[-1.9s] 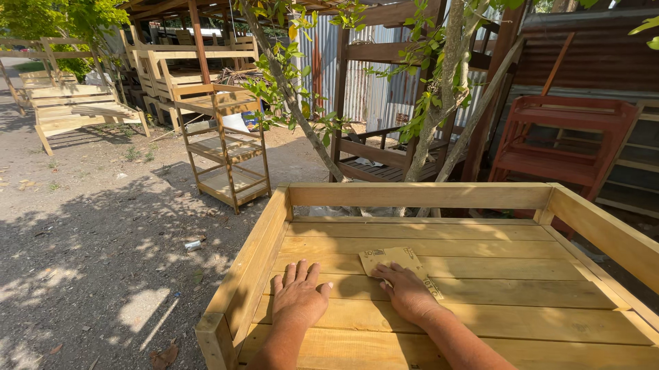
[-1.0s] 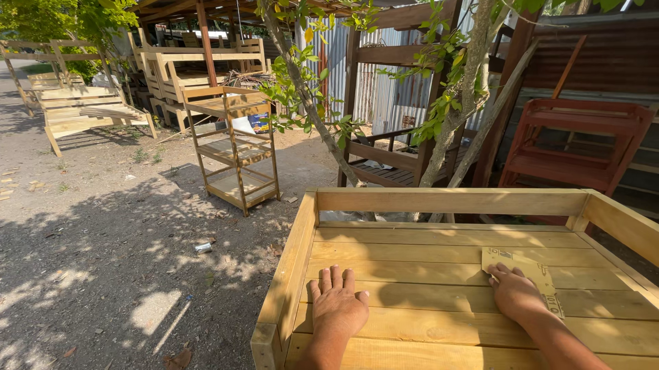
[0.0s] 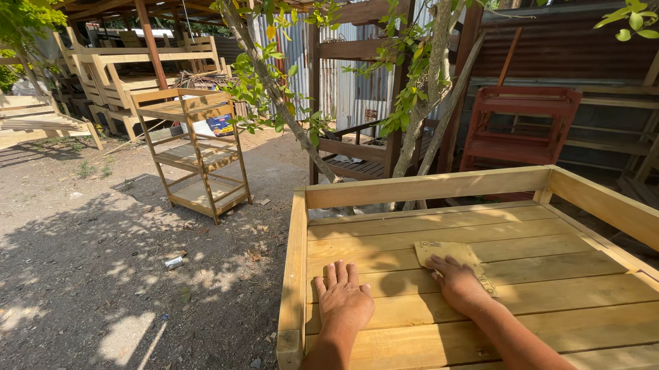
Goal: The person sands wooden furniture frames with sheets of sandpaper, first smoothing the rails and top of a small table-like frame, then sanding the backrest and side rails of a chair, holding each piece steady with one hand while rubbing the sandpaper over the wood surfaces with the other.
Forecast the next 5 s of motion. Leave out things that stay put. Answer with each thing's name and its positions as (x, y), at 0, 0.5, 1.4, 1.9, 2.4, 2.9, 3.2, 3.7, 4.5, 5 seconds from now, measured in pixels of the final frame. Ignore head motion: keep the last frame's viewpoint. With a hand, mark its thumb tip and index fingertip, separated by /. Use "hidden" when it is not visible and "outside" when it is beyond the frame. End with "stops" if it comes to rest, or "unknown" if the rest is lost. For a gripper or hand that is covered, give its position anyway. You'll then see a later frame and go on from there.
tan sandpaper sheet with a black abrasive side: (453, 264) (413, 266) (484, 247) (526, 231) (538, 222) (484, 218) (416, 227) (406, 229) (371, 233) (355, 231)
left hand: (364, 285)/(349, 263) (364, 285)/(349, 262) (373, 272)/(348, 253) (372, 266)/(353, 248) (367, 258)/(345, 242) (359, 253)/(335, 240) (360, 251)/(335, 238) (346, 256)/(319, 242) stops
right hand: (432, 273)/(424, 260) (403, 278)/(399, 261) (460, 251)/(454, 235) (493, 228)/(494, 224) (512, 222)/(512, 215) (467, 221)/(466, 210) (400, 235)/(394, 227) (388, 237)/(386, 228) (360, 243)/(353, 233) (338, 241)/(331, 233)

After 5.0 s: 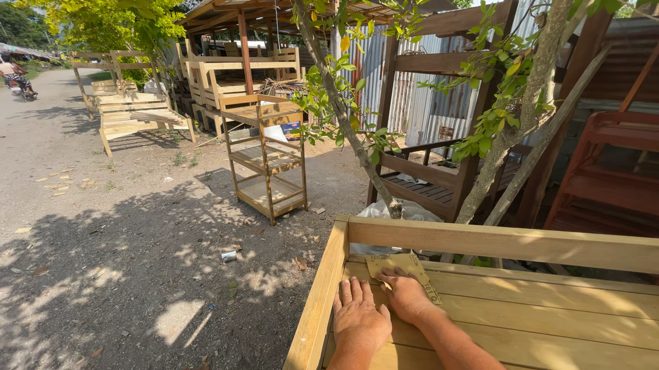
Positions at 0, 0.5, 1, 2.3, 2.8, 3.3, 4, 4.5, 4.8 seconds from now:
tan sandpaper sheet with a black abrasive side: (402, 274) (415, 267) (370, 263) (440, 290) (494, 300) (438, 296) (461, 323) outside outside
left hand: (383, 306)/(359, 281) (384, 306)/(361, 281) (368, 299)/(355, 286) (375, 305)/(356, 284) (413, 333)/(393, 304) (424, 365)/(383, 324) (415, 368)/(396, 328) (410, 352)/(381, 317) (394, 348)/(366, 316)
right hand: (380, 282)/(373, 270) (388, 266)/(387, 256) (339, 267)/(338, 261) (421, 303)/(414, 291) (462, 306)/(462, 291) (432, 317)/(416, 298) (436, 338)/(435, 319) outside/(615, 351) outside

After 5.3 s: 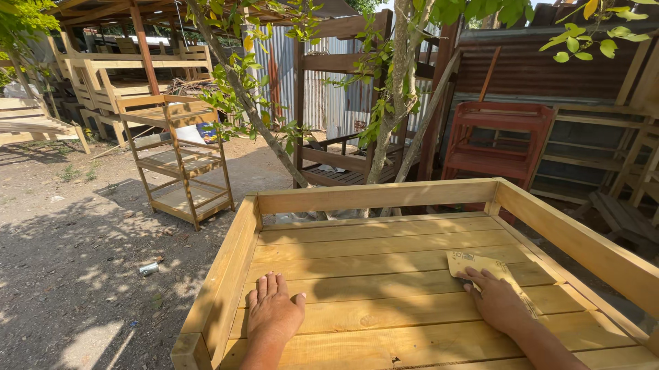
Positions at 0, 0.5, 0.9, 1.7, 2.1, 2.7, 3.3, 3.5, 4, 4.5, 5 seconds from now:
tan sandpaper sheet with a black abrasive side: (486, 275) (389, 294) (411, 280) (323, 298) (311, 281) (311, 279) (299, 270) (301, 271) (318, 263) (306, 263) (303, 265)
left hand: (300, 293)/(276, 274) (299, 294)/(279, 274) (302, 293)/(283, 272) (274, 244)/(282, 245) (280, 253)/(283, 260) (280, 255)/(284, 261) (277, 243)/(281, 245) (277, 246)/(280, 245) (281, 252)/(281, 254) (285, 254)/(284, 259) (284, 254)/(287, 260)
right hand: (464, 284)/(461, 268) (381, 319)/(368, 299) (389, 294)/(383, 278) (301, 315)/(293, 295) (287, 294)/(277, 280) (274, 296)/(277, 290) (261, 282)/(255, 274) (264, 281)/(255, 271) (290, 278)/(292, 267) (268, 282)/(272, 277) (258, 279)/(255, 272)

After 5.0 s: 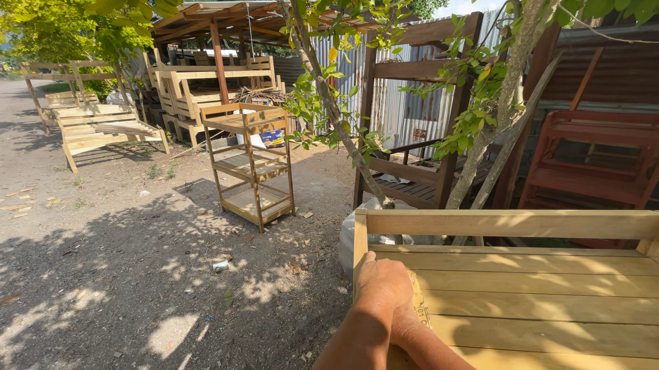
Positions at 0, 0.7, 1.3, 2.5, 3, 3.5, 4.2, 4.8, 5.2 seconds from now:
tan sandpaper sheet with a black abrasive side: (415, 296) (452, 299) (472, 306) (508, 321) (452, 316) (409, 314) (485, 320) (427, 347) (488, 352)
left hand: (400, 284)/(400, 289) (406, 276)/(396, 289) (408, 273)/(398, 285) (416, 277)/(407, 285) (400, 283)/(398, 291) (393, 286)/(390, 291) stops
right hand: (366, 306)/(359, 296) (432, 312)/(418, 296) (445, 312)/(435, 297) (509, 346)/(503, 334) (460, 349)/(444, 342) (409, 344)/(396, 341) (498, 352)/(487, 345) outside outside

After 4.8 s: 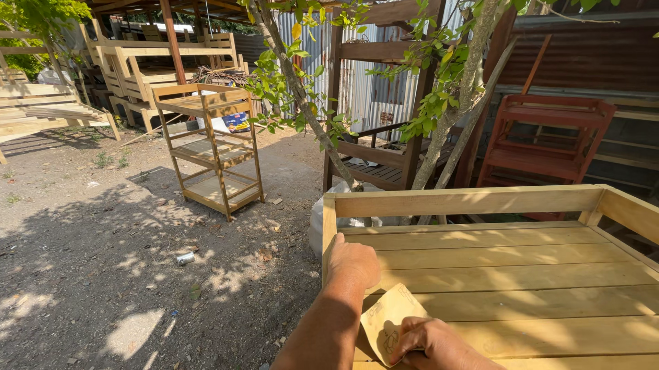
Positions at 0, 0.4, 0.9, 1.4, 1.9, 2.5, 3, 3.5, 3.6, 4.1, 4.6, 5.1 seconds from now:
tan sandpaper sheet with a black abrasive side: (395, 324) (451, 323) (455, 324) (414, 323) (472, 321) (592, 315) (576, 301) (561, 290) (573, 287) (478, 275) (411, 269) (410, 255)
right hand: (406, 363)/(393, 360) (464, 358)/(451, 354) (477, 361)/(467, 359) (413, 354)/(417, 351) (478, 361)/(473, 358) (613, 352)/(594, 340) (570, 323)/(560, 301) (542, 301)/(538, 285) (551, 295)/(560, 274) (463, 293)/(454, 279) (401, 287)/(393, 274) (392, 263)/(386, 254)

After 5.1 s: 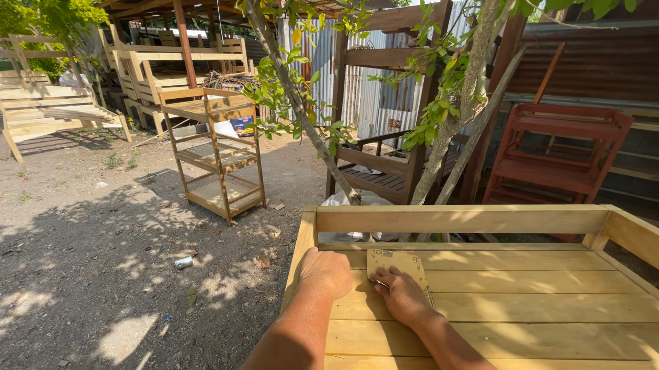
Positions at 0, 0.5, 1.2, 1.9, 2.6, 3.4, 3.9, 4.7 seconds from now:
tan sandpaper sheet with a black abrasive side: (397, 273) (416, 253) (352, 273) (356, 250) (361, 215) (330, 216) (357, 216) (432, 209)
left hand: (338, 276)/(337, 281) (335, 273)/(337, 278) (343, 223)/(340, 228) (378, 255)/(376, 245) (312, 210)/(342, 221) (334, 230)/(343, 223) (368, 228)/(380, 219) (427, 217)/(429, 204)
right hand: (378, 281)/(373, 272) (387, 258)/(387, 250) (340, 289)/(336, 277) (356, 281)/(346, 276) (396, 221)/(395, 198) (325, 298)/(351, 299) (345, 291)/(366, 295) (480, 252)/(512, 276)

